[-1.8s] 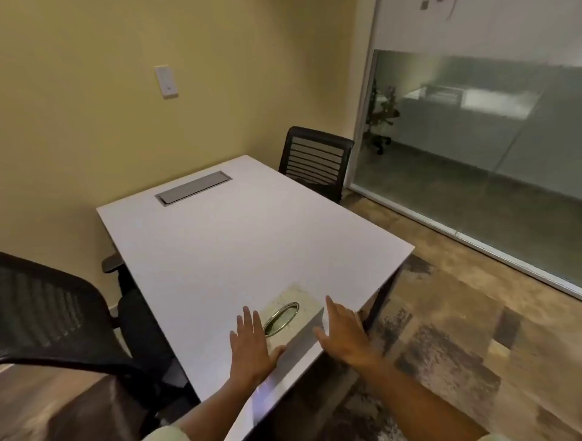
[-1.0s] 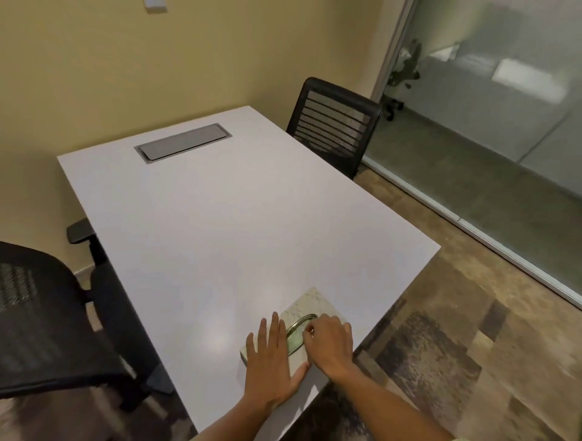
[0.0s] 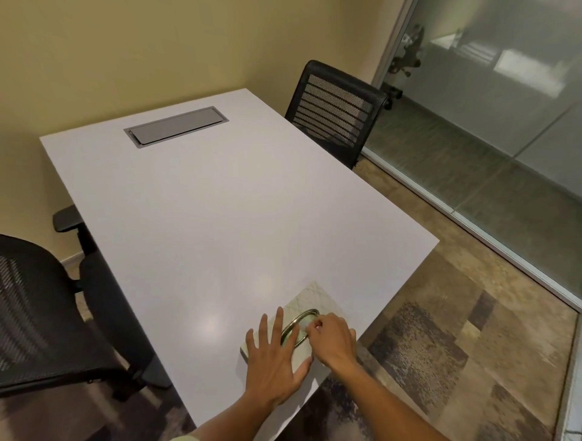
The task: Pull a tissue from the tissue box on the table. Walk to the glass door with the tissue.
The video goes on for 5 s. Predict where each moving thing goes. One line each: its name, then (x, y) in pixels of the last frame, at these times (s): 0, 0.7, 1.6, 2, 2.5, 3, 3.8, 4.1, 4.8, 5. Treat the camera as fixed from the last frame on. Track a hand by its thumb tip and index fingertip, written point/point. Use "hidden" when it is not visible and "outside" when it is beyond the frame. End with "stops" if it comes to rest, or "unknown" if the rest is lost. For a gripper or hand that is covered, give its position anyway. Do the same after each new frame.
white tissue: (309, 326) (315, 325) (378, 347) (460, 414) outside outside hidden hidden hidden hidden
left hand: (310, 357)/(296, 328) (311, 359)/(297, 331) (354, 329)/(359, 315) (478, 404)/(472, 384) outside outside unknown
right hand: (309, 322)/(308, 335) (330, 323)/(325, 328) (405, 330)/(395, 342) (483, 387)/(472, 387) outside outside unknown

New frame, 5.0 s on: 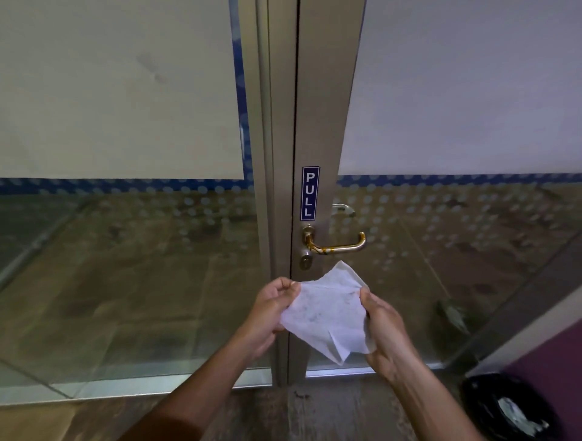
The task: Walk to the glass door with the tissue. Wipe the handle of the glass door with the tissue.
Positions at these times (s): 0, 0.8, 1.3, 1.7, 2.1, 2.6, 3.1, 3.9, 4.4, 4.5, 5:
white tissue: (329, 312) (375, 297) (345, 306) (330, 309) (344, 248) (326, 214) (321, 229) (305, 233) (312, 240) (314, 242) (331, 243)
left hand: (300, 283)/(301, 292) (374, 294)/(369, 292) (352, 299)/(351, 292) (327, 290)/(336, 285) (296, 214)/(307, 190) (296, 205)/(308, 172) stops
right hand: (352, 293)/(338, 298) (385, 271)/(369, 279) (363, 285)/(356, 264) (324, 295)/(327, 293) (350, 232)/(351, 229) (327, 225)/(322, 223) (305, 242)/(310, 222) (309, 242)/(308, 238) (319, 256)/(312, 236) (328, 263)/(315, 244) (354, 251)/(333, 242)

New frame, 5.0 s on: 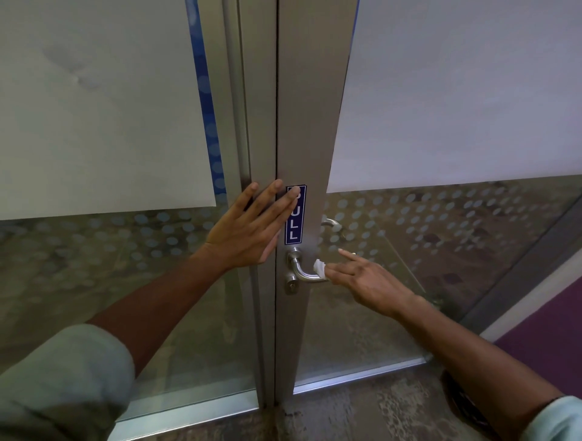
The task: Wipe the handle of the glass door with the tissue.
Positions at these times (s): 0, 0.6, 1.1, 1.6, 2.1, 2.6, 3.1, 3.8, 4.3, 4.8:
white tissue: (320, 268) (341, 260) (370, 258) (331, 296) (292, 273) (298, 274) (331, 277) (372, 252) (351, 253) (356, 259)
right hand: (347, 275)/(322, 266) (372, 263)/(340, 254) (374, 273)/(368, 261) (328, 297)/(328, 288) (294, 288)/(294, 271) (302, 289)/(299, 270) (332, 293)/(327, 275) (377, 256)/(377, 240) (351, 250)/(352, 248) (353, 262)/(355, 260)

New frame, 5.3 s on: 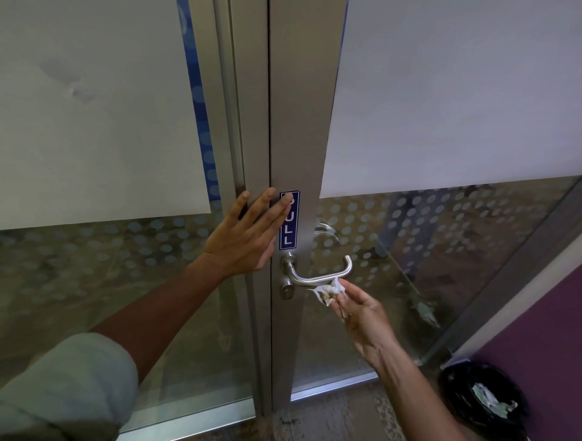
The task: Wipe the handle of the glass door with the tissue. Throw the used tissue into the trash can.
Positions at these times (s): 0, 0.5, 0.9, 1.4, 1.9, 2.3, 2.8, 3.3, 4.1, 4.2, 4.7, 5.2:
white tissue: (327, 291) (293, 277) (300, 278) (330, 274) (350, 258) (388, 261) (421, 293) (456, 328) (526, 391) (532, 390) (555, 388) (532, 401)
left hand: (274, 233)/(284, 197) (276, 235)/(285, 197) (276, 234)/(284, 198) (273, 234)/(284, 197) (273, 234)/(283, 198) (270, 231)/(281, 197) (285, 242)/(289, 205) (379, 302)/(383, 272) (452, 362)/(448, 350) (465, 355)/(460, 343) (481, 347)/(484, 343) (488, 365)/(485, 355)
right hand: (335, 299)/(332, 284) (290, 286)/(289, 274) (299, 291)/(296, 278) (332, 288)/(327, 273) (349, 265)/(344, 254) (392, 271)/(393, 263) (423, 297)/(416, 286) (461, 331)/(455, 323) (527, 399)/(523, 387) (533, 402)/(529, 387) (554, 393)/(556, 385) (529, 405)/(531, 404)

